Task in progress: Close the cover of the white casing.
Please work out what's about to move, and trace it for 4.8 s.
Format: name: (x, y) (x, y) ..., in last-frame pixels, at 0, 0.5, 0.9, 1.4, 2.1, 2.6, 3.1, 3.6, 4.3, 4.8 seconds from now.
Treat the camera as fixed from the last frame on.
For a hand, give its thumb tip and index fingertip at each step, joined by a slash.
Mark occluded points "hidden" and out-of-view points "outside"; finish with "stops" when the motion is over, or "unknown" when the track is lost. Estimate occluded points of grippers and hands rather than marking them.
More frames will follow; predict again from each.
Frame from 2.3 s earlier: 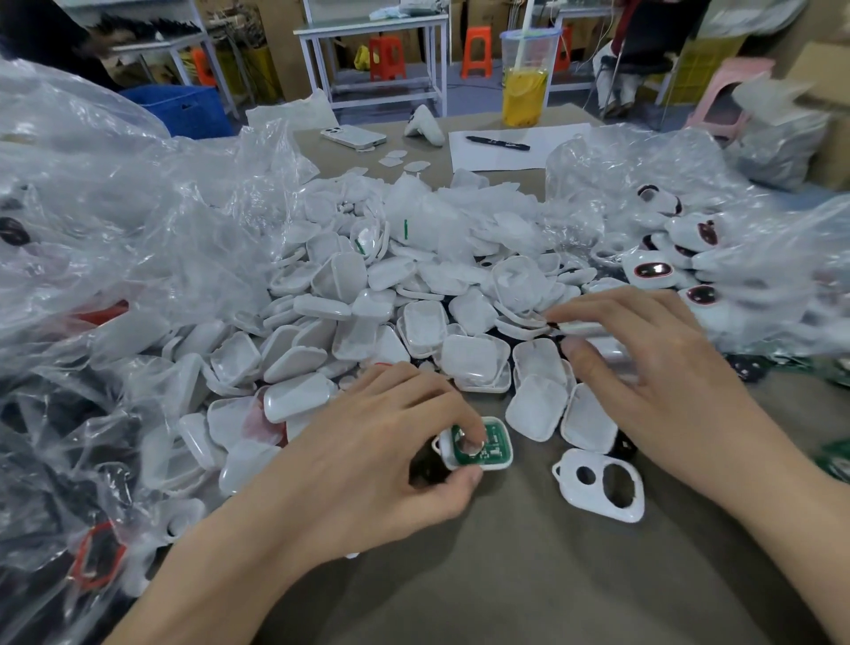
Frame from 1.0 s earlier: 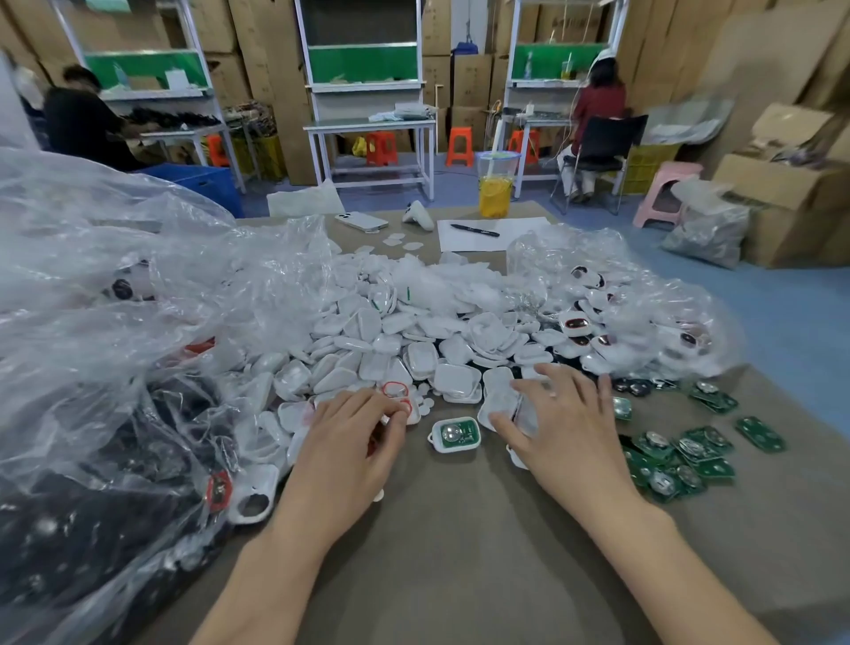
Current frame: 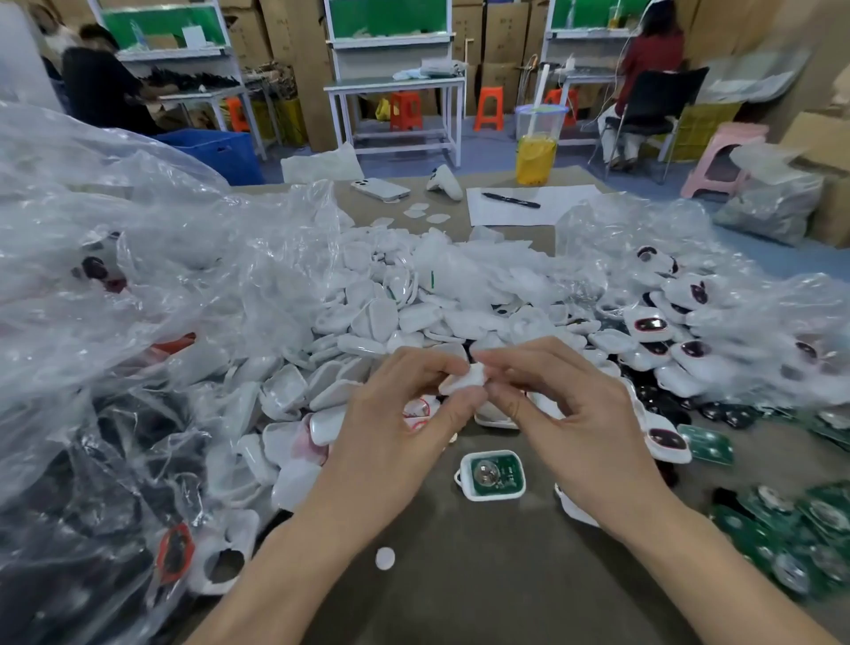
white casing cover: (464, 380) (475, 392) (479, 395) (484, 399) (482, 460) (493, 474) stops
left hand: (481, 388)/(470, 371) (452, 363)/(481, 380) (467, 378)/(494, 380) (476, 389)/(496, 382) (491, 483)/(499, 455) (502, 499)/(507, 470) (497, 492)/(503, 474) (494, 491)/(499, 480) stops
right hand: (483, 386)/(472, 352) (499, 375)/(490, 368) (498, 378)/(489, 369) (503, 375)/(489, 373) (524, 443)/(509, 418) (514, 499)/(499, 458) (515, 503)/(503, 463) (517, 494)/(505, 460) (514, 496)/(504, 486) (513, 503)/(505, 484)

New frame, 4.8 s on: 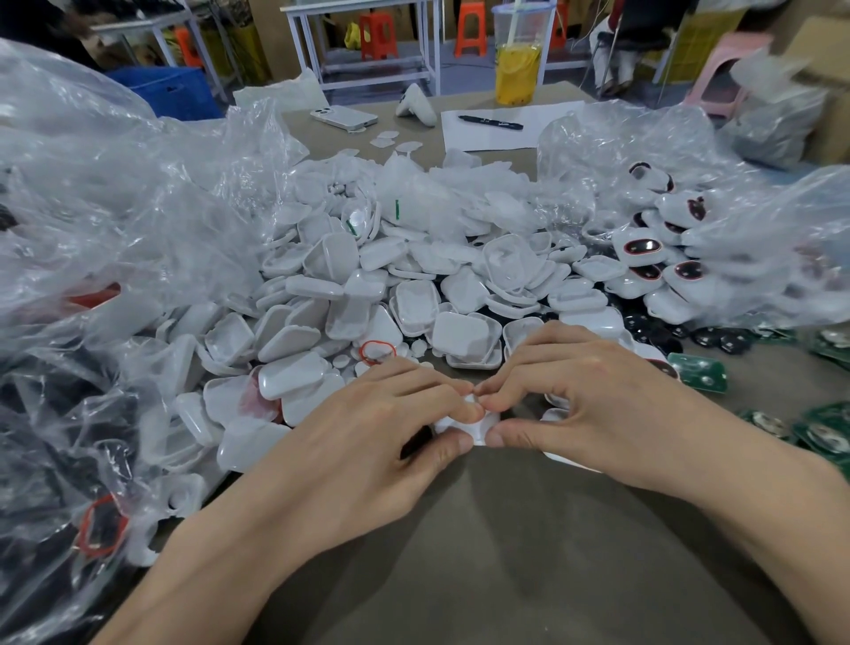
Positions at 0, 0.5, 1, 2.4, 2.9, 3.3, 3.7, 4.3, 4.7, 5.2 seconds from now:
white casing with dark oval button: (466, 427) (468, 429) (465, 435) (454, 381) (453, 345) (463, 336) (457, 323) (462, 337) (459, 347) (455, 328)
white casing cover: (466, 419) (467, 422) (461, 422) (461, 357) (461, 343) (469, 334) (464, 323) (468, 333) (465, 342) hidden
left hand: (468, 436)/(473, 422) (470, 435)/(477, 423) (474, 435)/(472, 432) (447, 365)/(449, 344) (455, 346)/(462, 335) (447, 347)/(471, 324) (466, 327)/(466, 320) (463, 340)/(462, 344) (470, 342)/(460, 356) (472, 356)/(451, 318)
right hand: (485, 445)/(479, 425) (483, 444)/(488, 431) (475, 441)/(498, 433) (488, 382)/(494, 366) (498, 340)/(478, 335) (485, 354)/(471, 298) (470, 357)/(470, 302) (468, 347)/(477, 319) (464, 358)/(480, 348) (488, 340)/(470, 288)

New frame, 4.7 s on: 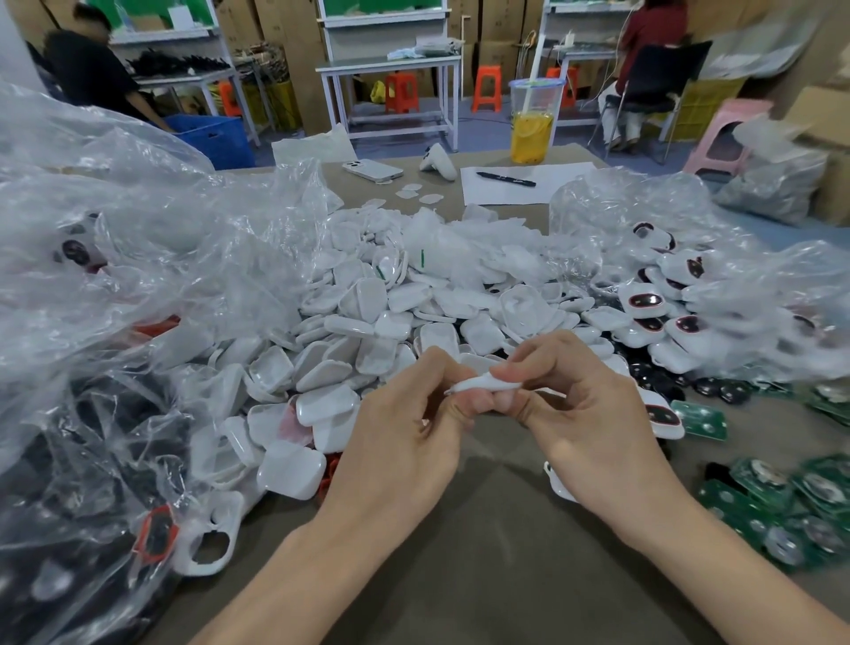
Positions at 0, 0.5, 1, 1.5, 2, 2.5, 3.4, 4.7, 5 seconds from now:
white casing with dark oval button: (483, 386) (483, 369) (485, 368) (482, 389) (482, 386) (491, 378) (488, 396) (624, 262) (624, 262)
left hand: (488, 382)/(478, 393) (488, 394)/(471, 360) (475, 375)/(485, 361) (481, 379)/(483, 383) (483, 376)/(489, 380) (488, 394)/(504, 360) (489, 404)/(500, 378) (513, 273)/(531, 246) (469, 398)/(462, 360)
right hand: (482, 396)/(497, 387) (503, 381)/(488, 333) (506, 370)/(492, 327) (489, 386)/(478, 355) (501, 384)/(480, 353) (505, 371)/(488, 344) (479, 392)/(493, 378) (609, 321)/(592, 291) (535, 369)/(525, 338)

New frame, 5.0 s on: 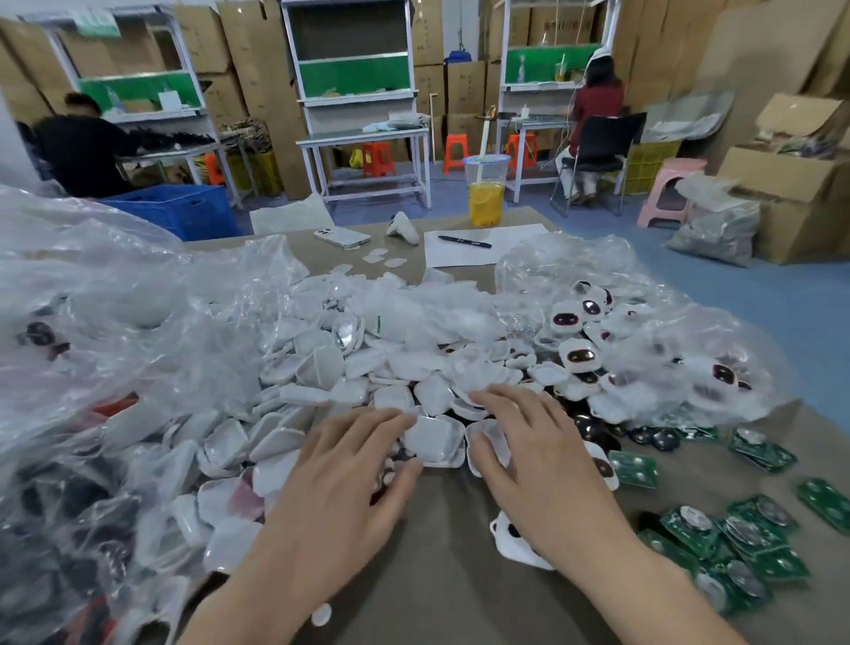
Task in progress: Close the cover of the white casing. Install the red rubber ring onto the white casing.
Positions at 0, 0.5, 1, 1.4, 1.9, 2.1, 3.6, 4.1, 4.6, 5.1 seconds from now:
white casing shell with holes: hidden hidden (516, 376) (513, 386) (405, 378) (374, 388) (383, 400) (398, 392) hidden hidden
left hand: (414, 463)/(411, 424) (402, 456)/(408, 432) (398, 448)/(408, 420) (404, 447)/(416, 422) (319, 454)/(338, 430) (155, 430)/(179, 410) (79, 362)/(92, 367) (111, 375)/(104, 381) (96, 367)/(97, 374) (294, 445)/(311, 439)
right hand: (476, 430)/(469, 400) (481, 444)/(479, 430) (523, 366)/(521, 363) (526, 368)/(511, 348) (416, 366)/(392, 339) (383, 378)/(355, 353) (393, 385)/(370, 368) (401, 379)/(382, 361) (386, 410)/(362, 436) (348, 453)/(353, 440)

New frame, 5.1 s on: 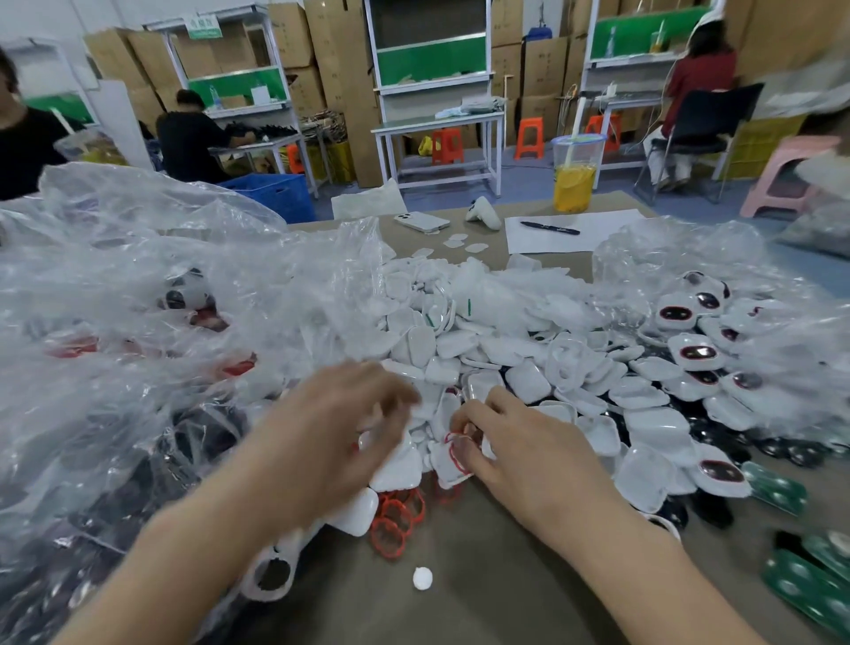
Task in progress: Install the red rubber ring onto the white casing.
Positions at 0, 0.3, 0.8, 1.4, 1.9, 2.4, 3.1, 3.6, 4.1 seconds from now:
white casing shell with holes: hidden hidden (512, 435) (523, 396) (523, 391) (528, 385) (526, 390) (532, 390) (534, 394)
red rubber ring: hidden hidden hidden (475, 397) (478, 376) (467, 379) (468, 385) (475, 387) (465, 377)
left hand: (407, 413)/(420, 410) (431, 523)/(423, 495) (454, 435)/(468, 429) (466, 380)/(475, 370) (469, 375)/(477, 371) (472, 388)/(466, 354) (471, 382)/(476, 370) (484, 403)/(481, 376) (472, 394)/(464, 372)
right hand: (447, 429)/(450, 416) (454, 425)/(452, 422) (471, 430)/(461, 433) (476, 388)/(468, 388) (482, 385)/(471, 370) (479, 376)/(471, 357) (481, 388)/(475, 382) (483, 386)/(481, 388) (515, 367)/(491, 357)

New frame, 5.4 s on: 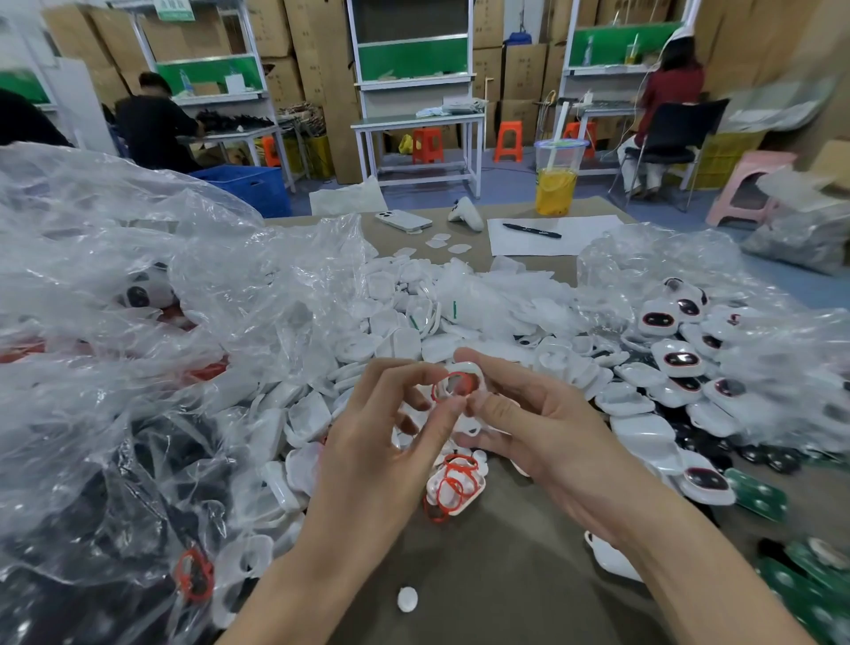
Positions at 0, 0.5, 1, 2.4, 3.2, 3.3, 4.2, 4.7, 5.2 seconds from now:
white casing shell with holes: (464, 396) (465, 399) (464, 400) (465, 408) (461, 417) (460, 416) (446, 415) stops
red rubber ring: (454, 387) (456, 390) (453, 387) (456, 392) (458, 402) (456, 402) (445, 406) (455, 402) (453, 399)
left hand: (459, 398)/(453, 379) (461, 398)/(458, 379) (456, 391)/(451, 377) (459, 399)/(459, 384) (443, 403)/(455, 390) (442, 406)/(451, 391) (427, 401)/(439, 386) (447, 391)/(445, 376) (449, 388)/(444, 386)
right hand: (473, 397)/(454, 357) (480, 404)/(454, 362) (480, 400)/(451, 363) (477, 402)/(446, 368) (469, 404)/(447, 375) (468, 407)/(446, 375) (453, 414)/(435, 379) (445, 403)/(433, 374) (454, 405)/(438, 379)

